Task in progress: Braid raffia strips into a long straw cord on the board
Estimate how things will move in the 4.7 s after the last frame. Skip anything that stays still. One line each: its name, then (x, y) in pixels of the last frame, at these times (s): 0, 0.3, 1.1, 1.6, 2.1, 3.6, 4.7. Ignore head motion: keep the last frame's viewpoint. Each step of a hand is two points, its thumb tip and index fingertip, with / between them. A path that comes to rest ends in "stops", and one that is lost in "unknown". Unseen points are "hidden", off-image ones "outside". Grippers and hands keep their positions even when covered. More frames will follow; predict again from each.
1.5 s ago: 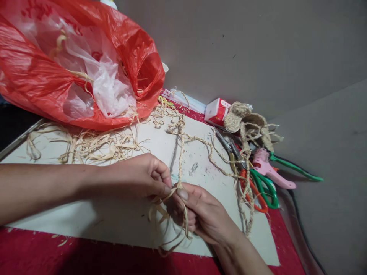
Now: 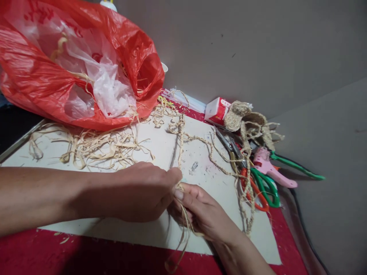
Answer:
left hand: (170, 193)/(169, 196) (168, 195)/(165, 198) (171, 180)/(160, 185) (169, 170)/(165, 176) (174, 159)/(176, 161) (172, 195)/(176, 199) (154, 142)/(167, 138)
right hand: (175, 189)/(179, 210) (176, 189)/(182, 210) (174, 186)/(178, 207) (175, 187)/(179, 207) (175, 186)/(178, 207) (174, 180)/(174, 209) (184, 184)/(195, 211)

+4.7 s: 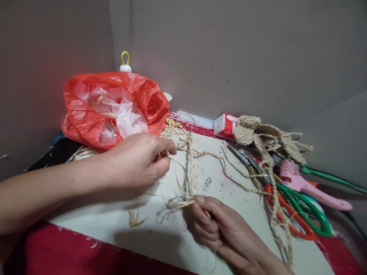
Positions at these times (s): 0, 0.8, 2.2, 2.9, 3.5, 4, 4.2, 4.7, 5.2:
left hand: (163, 158)/(174, 155) (136, 199)/(133, 202) (189, 199)/(187, 206) (184, 202)/(176, 205) (181, 200)/(176, 206) (184, 202)/(181, 212) (186, 202)/(182, 210) (182, 202)/(177, 206) (183, 199)/(180, 209)
right hand: (195, 196)/(208, 223) (193, 197)/(207, 225) (191, 193)/(204, 224) (188, 198)/(199, 225) stops

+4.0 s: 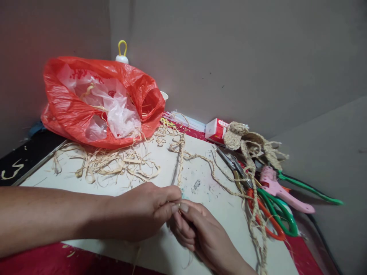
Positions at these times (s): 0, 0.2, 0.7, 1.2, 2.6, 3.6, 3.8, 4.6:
left hand: (174, 206)/(169, 217) (176, 207)/(171, 215) (171, 206)/(166, 211) (173, 204)/(169, 213) (163, 240)/(168, 243) (174, 211)/(173, 218) (173, 209)/(169, 218) (178, 207)/(170, 219)
right hand: (179, 201)/(187, 233) (180, 201)/(188, 233) (178, 199)/(186, 232) (178, 200)/(186, 233) (174, 202)/(187, 231) (176, 202)/(179, 224) (176, 203)/(181, 226) (174, 208)/(177, 229)

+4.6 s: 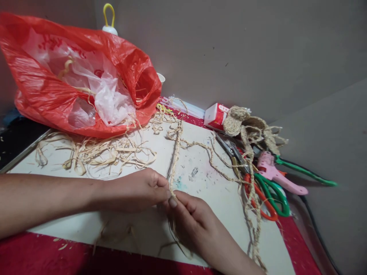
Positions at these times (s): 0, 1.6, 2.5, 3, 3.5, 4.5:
braided raffia cord: (173, 168) (177, 169) (174, 169) (174, 170) (179, 170) (182, 171)
left hand: (174, 196)/(166, 208) (179, 196)/(170, 210) (160, 205)/(156, 211) (178, 218)/(172, 229) (167, 191)/(172, 179) (163, 155)/(147, 167)
right hand: (169, 197)/(172, 217) (194, 213)/(187, 222) (170, 192)/(176, 217) (170, 195)/(175, 218) (173, 196)/(170, 211) (177, 196)/(175, 209)

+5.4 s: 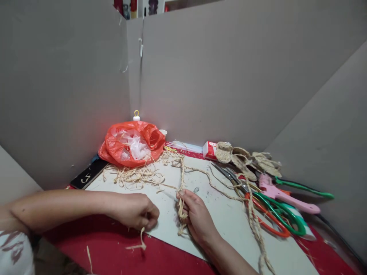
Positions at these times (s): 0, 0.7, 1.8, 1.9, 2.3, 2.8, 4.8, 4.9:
braided raffia cord: (182, 180) (180, 180) (176, 181) (176, 180) (176, 178) (175, 180) (173, 177) (172, 175)
loose curled raffia strip: (141, 241) (141, 173) hidden hidden hidden hidden hidden hidden
left hand: (145, 227)/(147, 231) (147, 167)/(145, 171) (174, 192)/(166, 198) (176, 192)/(168, 199) (177, 192)/(170, 201) (173, 197)/(168, 202) (171, 202)/(172, 207) (171, 198)/(172, 204)
right hand: (177, 190)/(179, 198) (175, 191)/(177, 200) (170, 195)/(174, 206) (171, 195)/(177, 207) (174, 199)/(174, 210) (177, 196)/(183, 212) (185, 157)/(190, 162) (181, 155)/(185, 161)

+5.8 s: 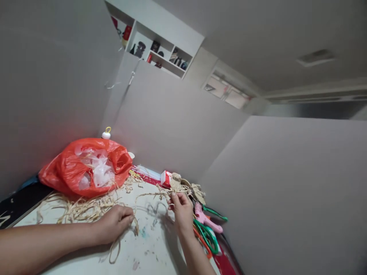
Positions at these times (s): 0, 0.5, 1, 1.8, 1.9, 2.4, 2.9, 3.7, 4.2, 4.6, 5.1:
braided raffia cord: (155, 195) (150, 210) (153, 211) (157, 210) (157, 211) (150, 212) (150, 218) (164, 213) (165, 204) (170, 207) (170, 206)
left hand: (133, 219)/(125, 225) (134, 239)/(133, 248) (136, 219)/(131, 228) (147, 220)/(145, 228) (144, 220)/(143, 228) (141, 226)/(140, 226) (131, 240)/(130, 242) (139, 240)/(134, 249) (140, 211)/(134, 217) (136, 207)/(130, 211) (138, 210)/(133, 213)
right hand: (172, 192)/(172, 197) (158, 210)/(158, 217) (160, 210)/(160, 217) (161, 209)/(160, 215) (161, 209)/(160, 215) (148, 219)/(146, 220) (162, 209)/(160, 213) (181, 199)/(177, 196) (186, 199)/(182, 195) (191, 203)/(191, 209) (193, 215)/(195, 208)

